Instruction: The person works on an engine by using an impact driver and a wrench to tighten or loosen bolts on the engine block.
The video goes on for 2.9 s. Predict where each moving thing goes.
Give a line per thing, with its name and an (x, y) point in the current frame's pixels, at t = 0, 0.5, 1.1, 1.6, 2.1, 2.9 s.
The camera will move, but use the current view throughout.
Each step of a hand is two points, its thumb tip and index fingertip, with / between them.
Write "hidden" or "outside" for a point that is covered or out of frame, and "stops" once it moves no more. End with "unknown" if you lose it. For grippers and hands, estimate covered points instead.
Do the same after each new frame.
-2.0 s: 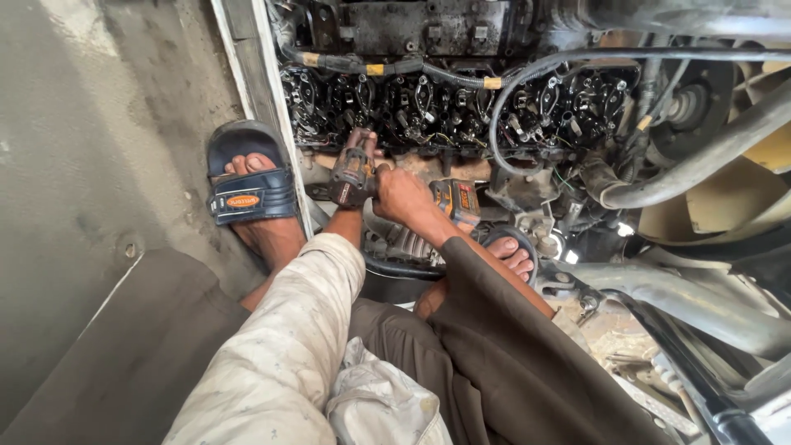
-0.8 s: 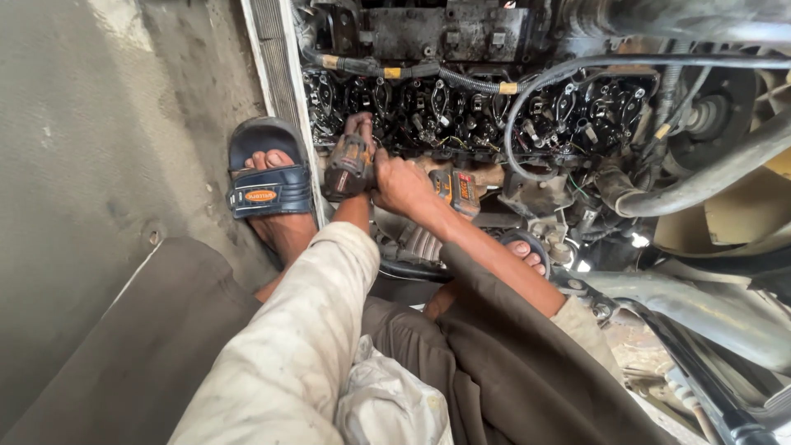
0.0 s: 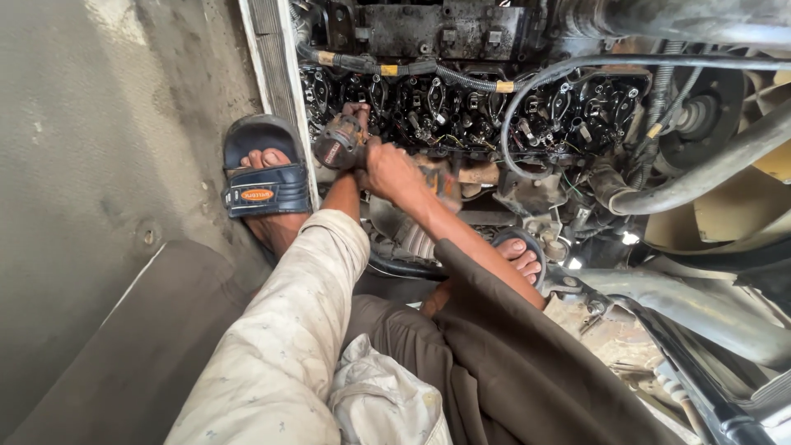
right hand: (362, 173)/(377, 155) (372, 173)/(379, 154) (370, 176)/(380, 155) (377, 176)/(380, 153) stops

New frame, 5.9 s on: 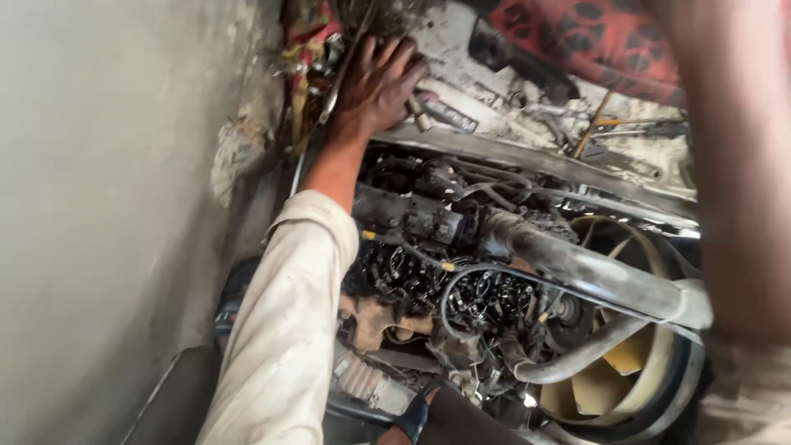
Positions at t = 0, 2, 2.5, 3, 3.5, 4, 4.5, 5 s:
L-shaped metal socket wrench: (418, 111) (363, 99) (425, 190) (420, 250) (416, 288) (382, 288) (311, 280) (305, 303)
left hand: (416, 94)/(417, 64) (365, 88)/(352, 75) (359, 240)/(369, 232) (343, 234)/(368, 248) (369, 253)/(389, 276) (348, 257)/(362, 259) (280, 266)/(290, 268) (290, 261)/(284, 261)
right hand: (623, 15)/outside (402, 88)/(391, 85) (414, 220)/(423, 242) (414, 277)/(420, 284) (413, 302)/(415, 304) (391, 313)/(393, 309) (326, 291)/(328, 286) (307, 308)/(309, 299)

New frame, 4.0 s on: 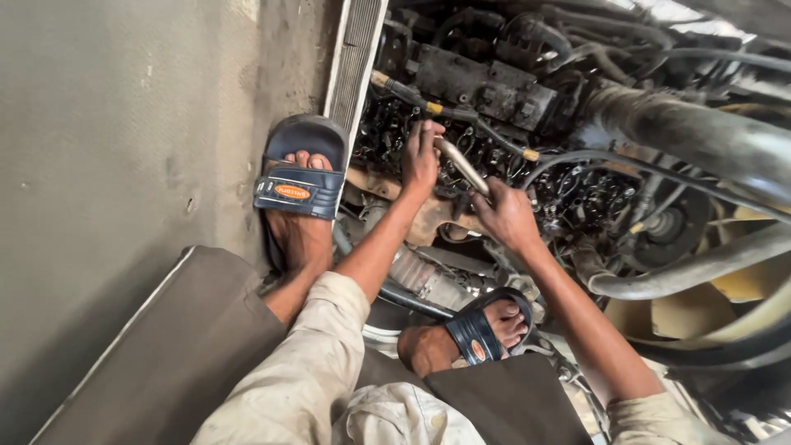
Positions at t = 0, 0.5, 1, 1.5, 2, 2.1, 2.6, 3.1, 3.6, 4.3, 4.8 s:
L-shaped metal socket wrench: (462, 166) (375, 155) (368, 181) (367, 191) (397, 183) (396, 186) (396, 172) (414, 168) (419, 156) (412, 149) (385, 201)
left hand: (423, 122)/(439, 128) (339, 138)/(350, 142) (350, 133)/(343, 134) (353, 145)/(341, 133) (363, 142)/(352, 130) (363, 140)/(353, 129) (357, 131)/(352, 127) (352, 124)/(341, 132) (348, 126)/(343, 143) (341, 128)/(343, 145) (356, 144)/(343, 130)
right hand: (474, 194)/(476, 191) (391, 169)/(393, 163) (370, 187)/(372, 178) (363, 195)/(368, 180) (414, 204)/(424, 224) (416, 202)/(429, 227) (427, 187)/(441, 209) (459, 171)/(460, 181) (476, 137)/(480, 147) (465, 141)/(466, 152) (399, 233)/(404, 240)

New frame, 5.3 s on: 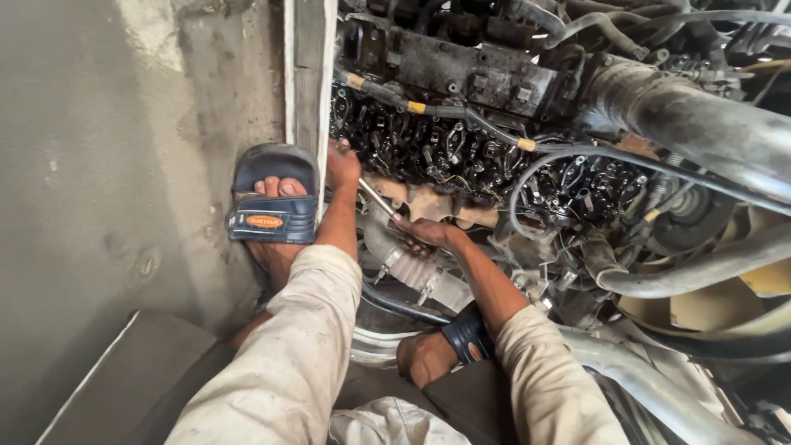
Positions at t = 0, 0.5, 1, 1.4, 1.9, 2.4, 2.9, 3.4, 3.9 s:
L-shaped metal socket wrench: (379, 200) (401, 157) (399, 164) (388, 186) (367, 204) (364, 204) (367, 198) (389, 152) (392, 165)
left hand: (347, 147)/(335, 143) (335, 133)/(330, 138) (327, 143)/(328, 154) (321, 140)/(315, 148) (323, 133)/(314, 138) (337, 130)/(319, 124) (339, 134)/(321, 121) (334, 123)/(318, 110) (320, 123)/(301, 114)
right hand: (397, 217)/(407, 250) (433, 176)/(466, 168) (427, 181)/(463, 182) (406, 206)/(426, 211) (372, 217)/(386, 226) (363, 218)/(363, 226) (377, 202)/(385, 233) (407, 158)/(441, 181) (407, 179)/(439, 198)

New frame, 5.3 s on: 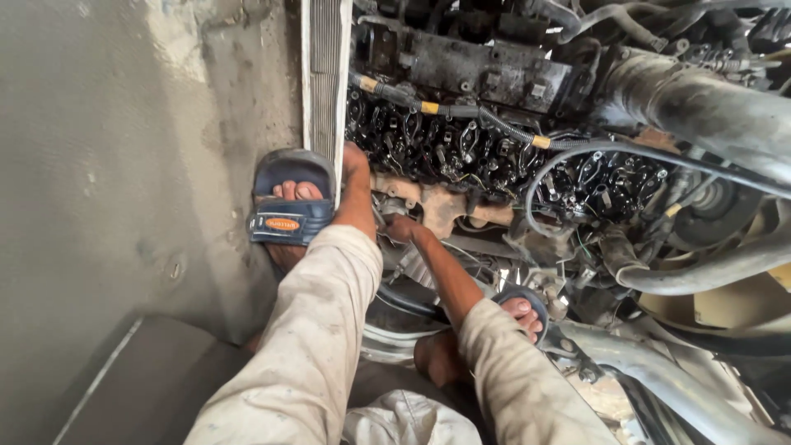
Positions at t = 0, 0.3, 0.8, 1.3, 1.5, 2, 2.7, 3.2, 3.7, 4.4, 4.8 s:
L-shaped metal socket wrench: (378, 216) (383, 207) (395, 115) (388, 90) (398, 146) (411, 205) (394, 223) (389, 225) (398, 217) (374, 100) (371, 94)
left hand: (345, 130)/(327, 126) (344, 130)/(329, 128) (320, 143)/(316, 127) (347, 136)/(346, 131) (337, 146)/(332, 142) (350, 169)/(343, 164) (360, 162)/(343, 148) (361, 162)/(344, 147) (364, 160)/(348, 151) (353, 150)/(343, 154) (358, 153)/(342, 154)
right hand: (364, 227)/(366, 217) (386, 220)/(392, 240) (442, 111)/(454, 96) (416, 82)/(416, 51) (438, 151)/(440, 131) (435, 227)/(446, 218) (399, 243)/(413, 253) (392, 250)/(405, 259) (410, 248)/(416, 260) (402, 42)/(404, 35) (392, 46)/(387, 27)

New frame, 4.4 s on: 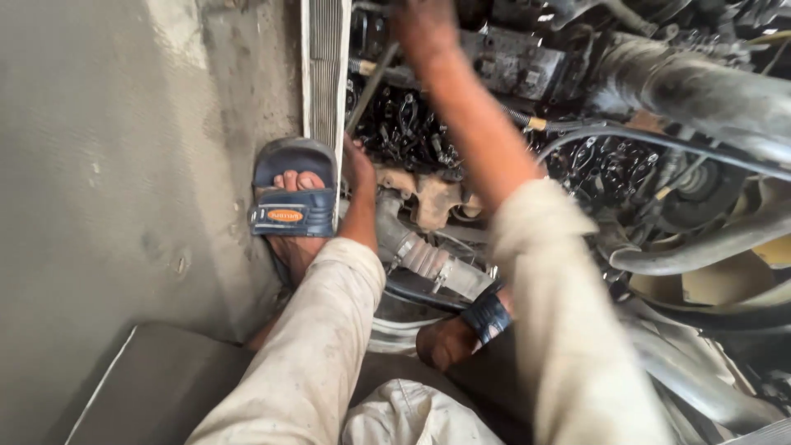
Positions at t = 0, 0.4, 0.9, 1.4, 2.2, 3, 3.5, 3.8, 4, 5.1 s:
L-shaped metal socket wrench: (372, 87) (369, 81) (383, 116) (399, 170) (399, 180) (412, 191) (416, 113) (367, 69) (371, 75) (416, 136)
left hand: (351, 139)/(340, 144) (355, 143)/(339, 144) (355, 151)/(344, 141) (359, 153)/(342, 137) (360, 163)/(348, 142) (352, 142)/(350, 145) (349, 128)/(339, 137) (360, 126)/(346, 135) (352, 130)/(341, 136) (351, 127)/(345, 130)
right hand: (402, 25)/(403, 18) (392, 29)/(387, 8) (437, 86)/(435, 63) (441, 192)/(450, 183) (434, 208)/(444, 210) (428, 213)/(437, 216) (477, 74)/(476, 79) unknown

